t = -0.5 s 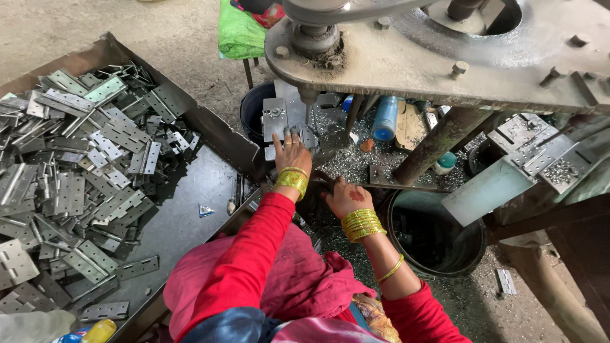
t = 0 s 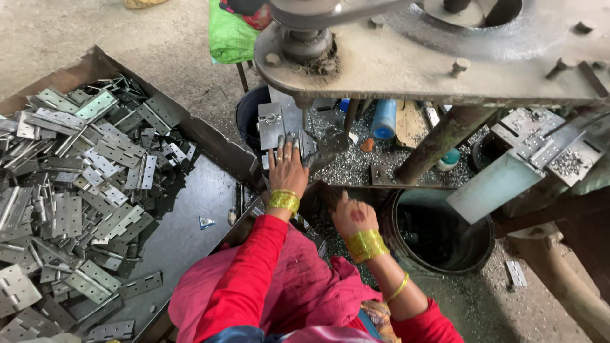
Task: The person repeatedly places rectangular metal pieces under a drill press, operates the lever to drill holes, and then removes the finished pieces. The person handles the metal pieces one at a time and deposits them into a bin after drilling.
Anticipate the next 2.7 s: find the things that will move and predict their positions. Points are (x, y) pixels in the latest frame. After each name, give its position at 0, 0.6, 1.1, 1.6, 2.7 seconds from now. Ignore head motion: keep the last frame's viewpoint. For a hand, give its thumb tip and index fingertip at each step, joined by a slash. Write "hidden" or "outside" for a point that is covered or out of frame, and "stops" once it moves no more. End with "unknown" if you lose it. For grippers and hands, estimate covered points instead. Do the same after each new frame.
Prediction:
left hand: (308, 166)/(295, 145) (312, 150)/(297, 137) (310, 150)/(301, 144) (306, 158)/(299, 149) (295, 145)/(293, 135)
right hand: (333, 211)/(345, 196) (350, 194)/(354, 204) (345, 214)/(350, 210) (343, 217)/(348, 213) (342, 220)/(350, 215)

